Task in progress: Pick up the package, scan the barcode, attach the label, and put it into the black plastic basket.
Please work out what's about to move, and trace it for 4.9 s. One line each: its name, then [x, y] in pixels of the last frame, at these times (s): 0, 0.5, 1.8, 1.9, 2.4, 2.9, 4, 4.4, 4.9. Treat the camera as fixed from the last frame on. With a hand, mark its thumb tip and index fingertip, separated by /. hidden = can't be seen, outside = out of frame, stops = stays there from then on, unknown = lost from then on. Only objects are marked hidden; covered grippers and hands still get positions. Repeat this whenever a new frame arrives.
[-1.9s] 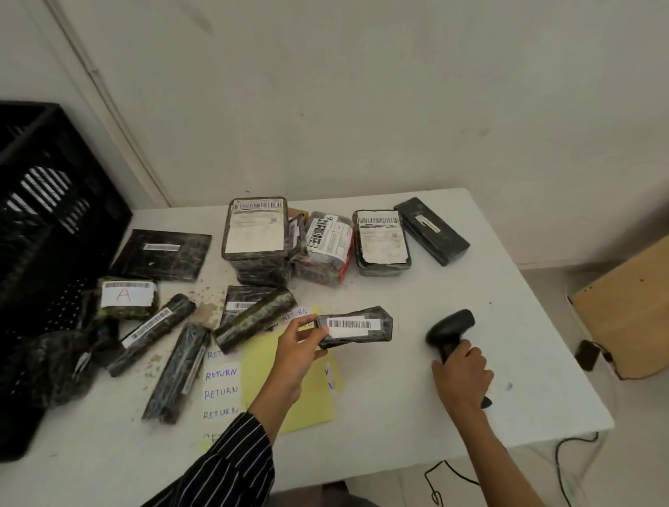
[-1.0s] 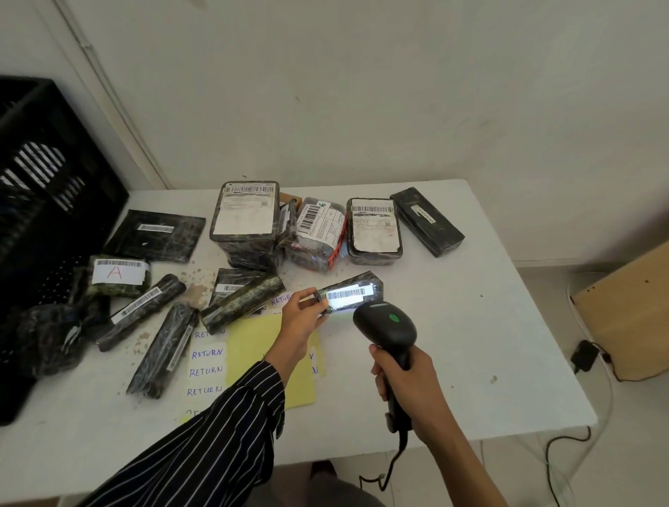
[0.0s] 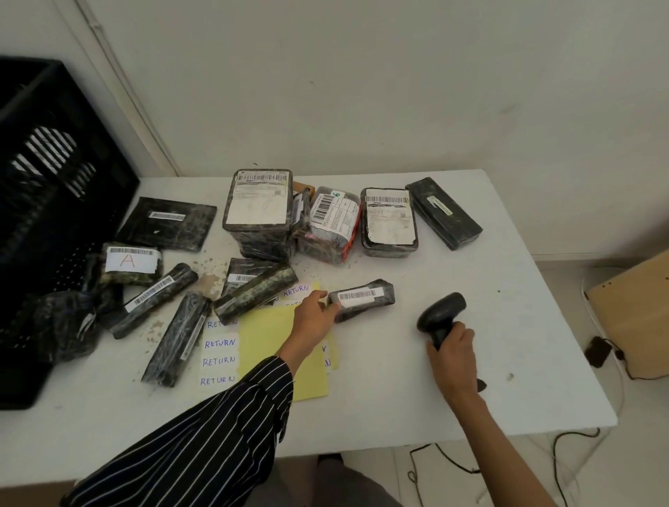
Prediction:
small black wedge-shaped package: [362, 299] [360, 294] [360, 294] [360, 294] [360, 294] [360, 294] [354, 292] [348, 298] [356, 311]
white RETURN label: [217, 381] hidden [203, 377] [206, 378] [178, 396] [282, 325] [349, 287] [348, 293] [348, 309]
left hand: [336, 298]/[326, 290] [243, 368]/[244, 344] [217, 405]/[242, 347] [219, 406]/[242, 347] [218, 406]/[242, 344] [268, 324]/[277, 322] [331, 280]/[344, 280] [324, 275]/[345, 282] [340, 307]/[346, 296]
right hand: [429, 349]/[449, 336] [324, 350]/[328, 340] [238, 386]/[228, 381] [238, 397]/[227, 386] [218, 396]/[212, 391] [295, 334]/[310, 324] [357, 294]/[366, 286] [351, 295]/[361, 292] [349, 302]/[390, 276]

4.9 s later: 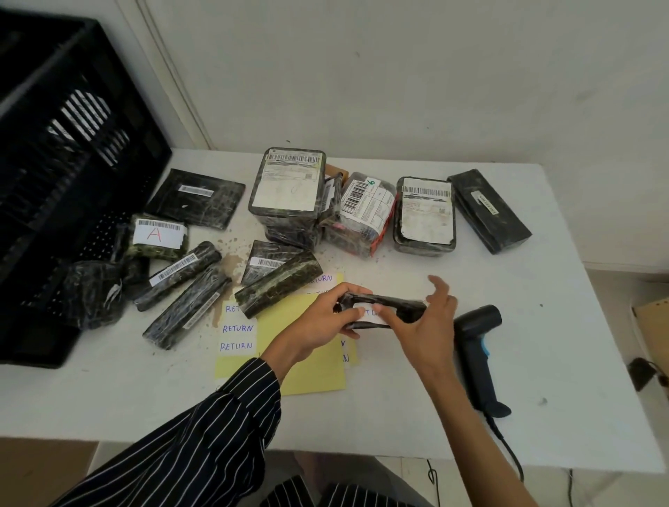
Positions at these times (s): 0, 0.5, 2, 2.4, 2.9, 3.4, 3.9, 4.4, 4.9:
small black wedge-shaped package: [380, 312] [336, 284] [45, 186] [100, 237] [92, 251] [92, 229] hidden hidden hidden
white RETURN label: [373, 313] [322, 286] [33, 180] [97, 232] [85, 249] [90, 214] hidden hidden hidden
left hand: [364, 307]/[372, 296] [302, 279]/[308, 250] [20, 179]/[31, 181] [79, 217]/[80, 193] [82, 278]/[105, 227] [81, 254]/[96, 208] outside outside [125, 268]/[124, 218]
right hand: [375, 303]/[422, 279] [344, 301]/[352, 279] outside outside outside outside [140, 242]/[137, 233] [186, 270]/[179, 248] [189, 295]/[207, 255]

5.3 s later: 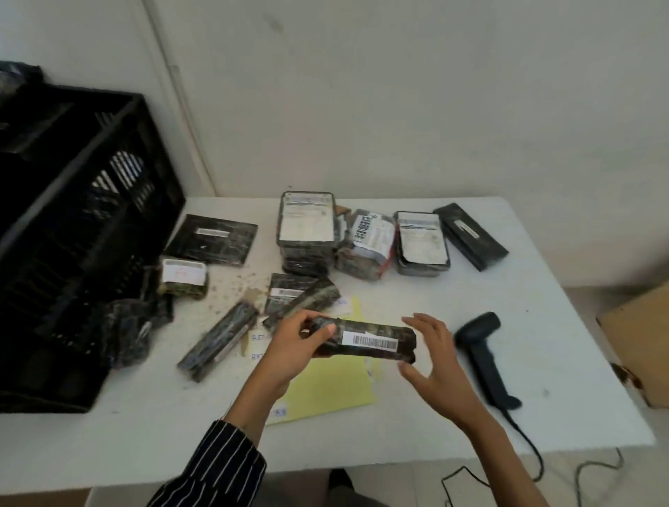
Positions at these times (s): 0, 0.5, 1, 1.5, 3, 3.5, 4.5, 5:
black handheld barcode scanner: [481, 353] [476, 346] [449, 353] [446, 356] [465, 345] stops
long black wrapped package with barcode: [361, 339] [388, 323] [391, 301] [389, 301] [385, 317] stops
white RETURN label: [277, 413] [277, 413] [277, 413] [277, 413] [277, 413] [270, 415] [354, 371] [376, 343]
left hand: [331, 326]/[331, 323] [359, 314]/[359, 312] [364, 298]/[363, 296] [364, 297]/[362, 296] [275, 418]/[293, 363] [267, 421]/[289, 371] [287, 384]/[300, 369] [368, 334]/[363, 331]
right hand: [397, 364]/[400, 321] [462, 363]/[478, 356] [430, 352]/[432, 365] [427, 356]/[429, 370] [286, 401]/[289, 395] [288, 413]/[281, 407] [349, 373]/[361, 378] [379, 339]/[388, 341]

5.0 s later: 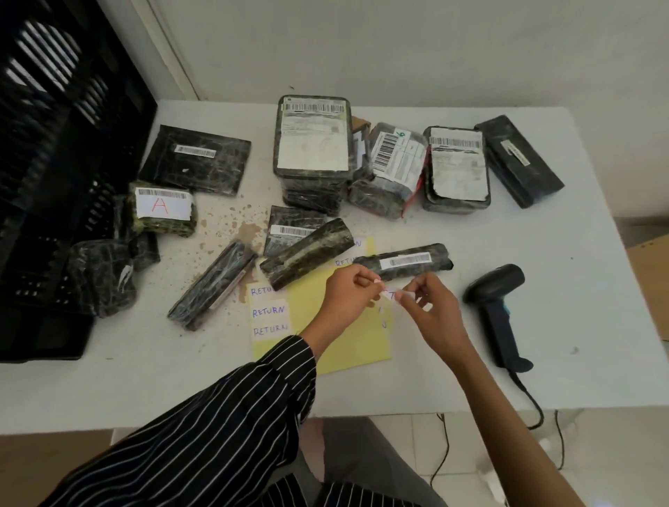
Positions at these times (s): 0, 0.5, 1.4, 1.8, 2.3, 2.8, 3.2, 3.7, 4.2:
long black wrapped package with barcode: [403, 262] [401, 256] [400, 257] [402, 257] [403, 257] [348, 203] [11, 107] outside [61, 212]
white RETURN label: [392, 295] [405, 268] [406, 264] [400, 266] [403, 262] [353, 209] outside outside [61, 193]
left hand: [384, 286]/[378, 283] [389, 256]/[385, 261] [390, 251]/[387, 240] [396, 264]/[388, 235] [393, 265]/[386, 237] [336, 218]/[268, 135] outside outside [76, 219]/[33, 162]
right hand: [397, 294]/[408, 297] [413, 256]/[420, 259] [416, 247]/[418, 240] [406, 262]/[421, 244] [415, 265]/[420, 239] [366, 235]/[380, 195] [68, 195]/[79, 107] outside outside

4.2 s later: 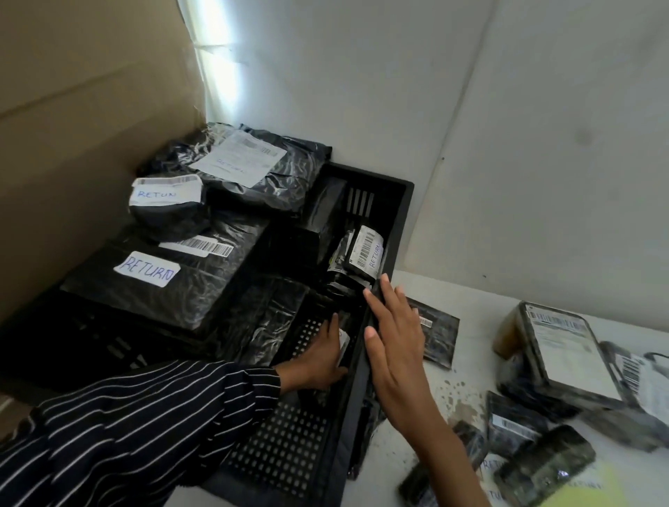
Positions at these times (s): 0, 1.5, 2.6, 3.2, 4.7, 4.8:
long black wrapped package with barcode: [330, 355] [311, 345] hidden hidden hidden hidden
small black rounded package: hidden hidden [374, 410] outside outside outside
left hand: [349, 369]/[327, 312] [314, 392]/[330, 330] [439, 468]/[429, 442] outside outside outside
right hand: [370, 324]/[364, 285] [373, 325]/[366, 286] [371, 408]/[372, 400] outside outside outside

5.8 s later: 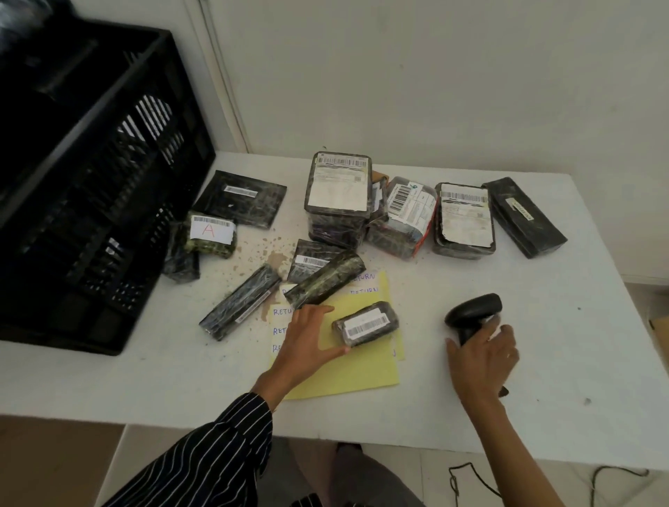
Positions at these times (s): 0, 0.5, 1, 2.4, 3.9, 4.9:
small black rounded package: [366, 324] [361, 319] [361, 319] [361, 319] [368, 316] [171, 164]
white RETURN label: [279, 348] [279, 348] [281, 329] [364, 308] [366, 316] [142, 159]
left hand: [351, 347]/[334, 305] [297, 344]/[303, 298] [288, 349]/[309, 301] [335, 330]/[332, 312] [354, 339]/[352, 332] [172, 201]/[138, 136]
right hand: [451, 342]/[496, 323] [301, 334]/[314, 314] [306, 326]/[305, 328] [377, 311]/[381, 310] [386, 299]/[386, 296] [213, 137]/[205, 125]

